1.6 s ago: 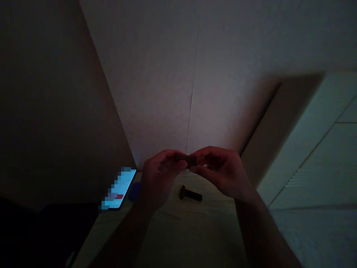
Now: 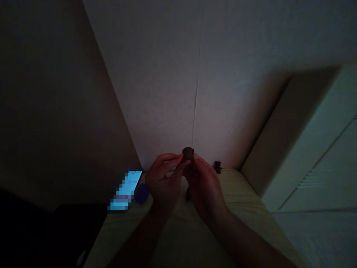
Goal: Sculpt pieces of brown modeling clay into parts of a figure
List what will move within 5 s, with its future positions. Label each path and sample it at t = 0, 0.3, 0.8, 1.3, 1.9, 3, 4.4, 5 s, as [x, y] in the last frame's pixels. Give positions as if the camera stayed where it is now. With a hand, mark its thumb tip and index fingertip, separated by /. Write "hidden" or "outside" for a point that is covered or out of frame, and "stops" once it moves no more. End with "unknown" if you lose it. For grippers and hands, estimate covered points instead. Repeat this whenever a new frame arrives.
rounded brown clay lump: [188, 154] [189, 152] [168, 175] hidden hidden [187, 180] hidden [188, 179]
left hand: [186, 162]/[185, 158] [188, 165]/[187, 159] [160, 148]/[186, 150] [179, 151]/[177, 146] [164, 163]/[195, 154] [171, 156]/[196, 154] unknown
right hand: [193, 155]/[190, 161] [186, 159]/[183, 163] [170, 184]/[175, 194] [175, 171]/[189, 176] [181, 196]/[169, 153] [185, 180]/[171, 164] unknown

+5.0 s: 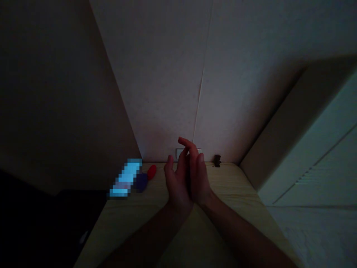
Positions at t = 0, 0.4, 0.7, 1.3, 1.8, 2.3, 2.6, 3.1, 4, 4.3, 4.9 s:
rounded brown clay lump: [188, 170] [181, 168] [204, 166] [195, 196] [196, 212] [198, 212] [199, 213] [201, 211] [200, 215] [199, 219] [200, 218]
left hand: [173, 152]/[192, 146] [170, 144]/[195, 150] [191, 151]/[202, 154] [198, 199]/[198, 190] [196, 207]/[196, 205] [201, 216]/[199, 213] [202, 218]/[199, 218] [202, 217]/[200, 215] [199, 215]/[200, 214] [198, 219]/[199, 218] [202, 223]/[199, 224]
right hand: [199, 154]/[182, 138] [180, 169]/[175, 155] [202, 170]/[206, 164] [197, 200]/[195, 188] [185, 232]/[184, 193] [188, 226]/[186, 198] [188, 230]/[184, 198] [187, 220]/[187, 203] [187, 228]/[188, 212] [187, 243]/[183, 217] [187, 242]/[185, 216]

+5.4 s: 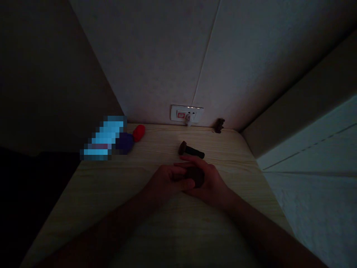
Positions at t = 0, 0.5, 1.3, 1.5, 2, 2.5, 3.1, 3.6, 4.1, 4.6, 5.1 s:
rounded brown clay lump: [195, 177] [196, 180] [197, 177] [196, 183] [196, 180] [197, 180] [197, 181] [198, 178] [199, 179] [196, 188] [195, 185]
left hand: [196, 184]/[196, 184] [196, 180]/[195, 187] [194, 178]/[195, 176] [195, 182]/[194, 179] [195, 183]/[194, 181] [197, 185]/[195, 185] [196, 185]/[197, 184] [196, 181]/[198, 180] [196, 186]/[195, 183] [195, 191]/[196, 186] [196, 186]/[193, 187]
right hand: [181, 191]/[178, 161] [183, 188]/[179, 165] [181, 192]/[185, 173] [179, 202]/[179, 178] [180, 196]/[182, 180] [183, 194]/[186, 184] [185, 192]/[185, 180] [184, 187]/[188, 175] [182, 190]/[186, 182] [182, 213]/[178, 184] [177, 204]/[181, 183]

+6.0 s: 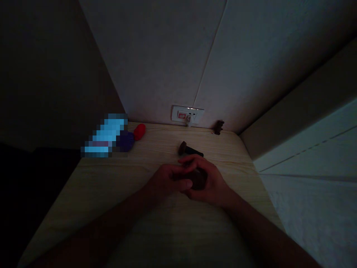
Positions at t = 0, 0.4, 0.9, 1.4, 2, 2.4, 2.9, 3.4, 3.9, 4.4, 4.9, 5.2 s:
rounded brown clay lump: [197, 178] [195, 184] [195, 184] [192, 180] [194, 176] [193, 168] [187, 162] [186, 161] [185, 163] [189, 184] [194, 180] [193, 182]
left hand: [193, 185]/[194, 181] [196, 190]/[192, 189] [196, 188]/[194, 187] [195, 180]/[192, 180] [190, 174]/[187, 163] [184, 166]/[182, 158] [185, 169]/[180, 154] [183, 165]/[181, 154] [182, 163]/[181, 155] [192, 178]/[189, 175] [196, 179]/[194, 180] [196, 179]/[193, 180]
right hand: [183, 194]/[186, 176] [179, 197]/[181, 188] [180, 197]/[186, 182] [178, 188]/[180, 177] [179, 188]/[179, 162] [186, 171]/[184, 161] [185, 169]/[187, 160] [187, 169]/[188, 158] [190, 164]/[186, 159] [174, 204]/[172, 162] [178, 196]/[182, 181] [177, 198]/[178, 180]

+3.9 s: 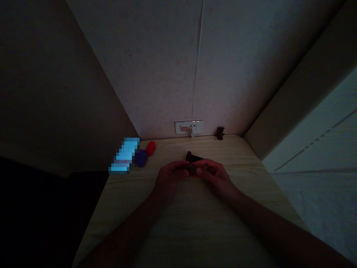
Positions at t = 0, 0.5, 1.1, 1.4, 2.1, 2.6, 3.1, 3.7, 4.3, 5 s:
rounded brown clay lump: [192, 170] [198, 189] [201, 185] [201, 186] [206, 180] [202, 187] [204, 185] [203, 185] [201, 182] [202, 182]
left hand: [189, 170]/[188, 163] [200, 183]/[197, 181] [202, 183]/[202, 185] [203, 184]/[202, 185] [198, 178]/[200, 184] [200, 187]/[200, 187] [201, 182]/[202, 184] [201, 182]/[203, 187] [198, 177]/[199, 184] [203, 186]/[193, 194]
right hand: [196, 171]/[192, 166] [187, 208]/[180, 170] [189, 200]/[191, 186] [188, 202]/[187, 186] [192, 187]/[196, 182] [191, 203]/[190, 186] [189, 195]/[193, 187] [189, 196]/[194, 189] [188, 196]/[188, 179] [191, 200]/[186, 174]

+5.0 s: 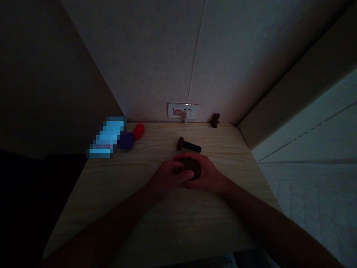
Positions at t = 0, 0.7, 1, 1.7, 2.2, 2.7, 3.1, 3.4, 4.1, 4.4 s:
rounded brown clay lump: [192, 168] [193, 173] [194, 173] [191, 178] [192, 174] [193, 172] [193, 174] [191, 175] [191, 168] [190, 171]
left hand: [194, 172]/[182, 180] [191, 171]/[193, 174] [191, 169]/[192, 175] [191, 173]/[192, 178] [191, 171]/[192, 175] [190, 166]/[192, 169] [191, 173]/[191, 176] [192, 171]/[193, 173] [191, 167]/[191, 169] [192, 169]/[191, 168]
right hand: [180, 186]/[176, 160] [179, 192]/[182, 176] [178, 183]/[186, 175] [176, 195]/[172, 178] [175, 190]/[175, 178] [175, 184]/[182, 175] [176, 188]/[186, 178] [176, 191]/[174, 175] [178, 182]/[175, 158] [177, 183]/[171, 159]

